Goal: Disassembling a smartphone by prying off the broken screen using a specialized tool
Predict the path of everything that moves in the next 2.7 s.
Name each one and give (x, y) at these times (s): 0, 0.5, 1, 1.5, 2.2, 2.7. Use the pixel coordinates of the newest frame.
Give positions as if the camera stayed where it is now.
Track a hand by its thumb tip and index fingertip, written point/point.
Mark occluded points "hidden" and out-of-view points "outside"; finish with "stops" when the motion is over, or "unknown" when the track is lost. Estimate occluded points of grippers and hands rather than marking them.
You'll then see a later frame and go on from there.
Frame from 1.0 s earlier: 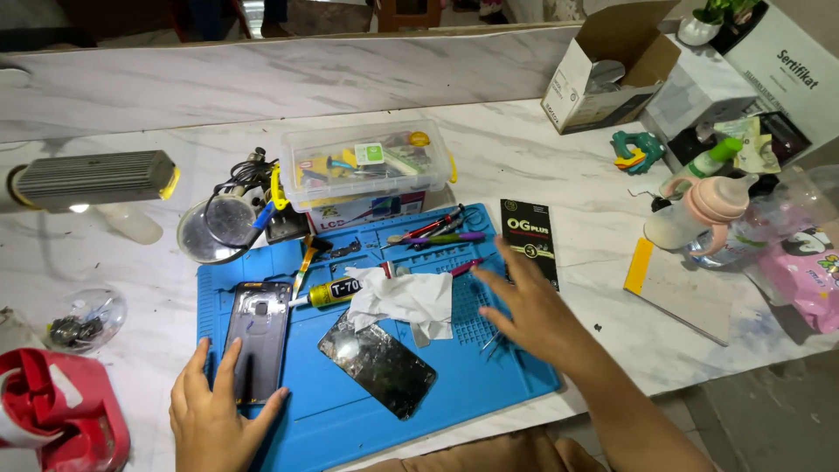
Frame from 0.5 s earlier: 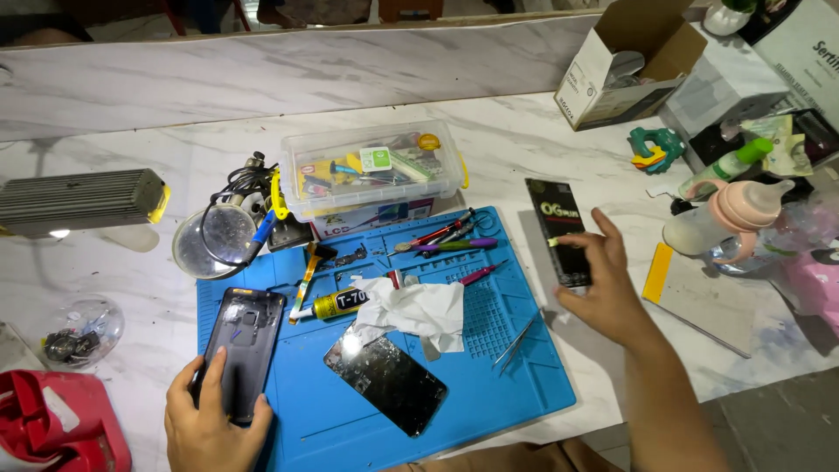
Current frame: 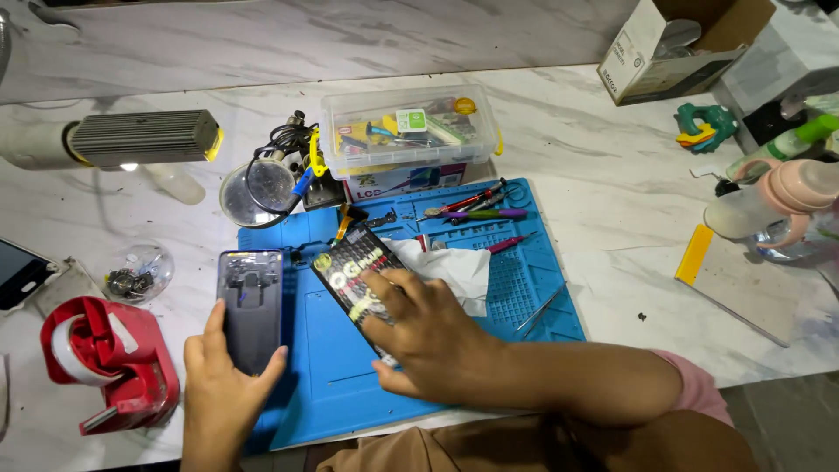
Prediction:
dark smartphone body: (252, 312) (276, 317) (282, 305) (289, 303) (287, 300) (275, 305)
black OG Plus screen protector package: (366, 288) (254, 292) stops
metal tweezers: (540, 309) (540, 309) (533, 317) (564, 267) (441, 224) (441, 224)
left hand: (280, 354)/(214, 302) (293, 361)/(240, 304) (331, 353)/(278, 292) (322, 360)/(295, 294) (298, 356)/(286, 297) (295, 341)/(266, 296)
right hand: (378, 370)/(375, 329) (425, 377)/(426, 333) (553, 309)/(537, 299) (576, 277)/(580, 274) (601, 209)/(599, 191) (628, 321)/(618, 318)

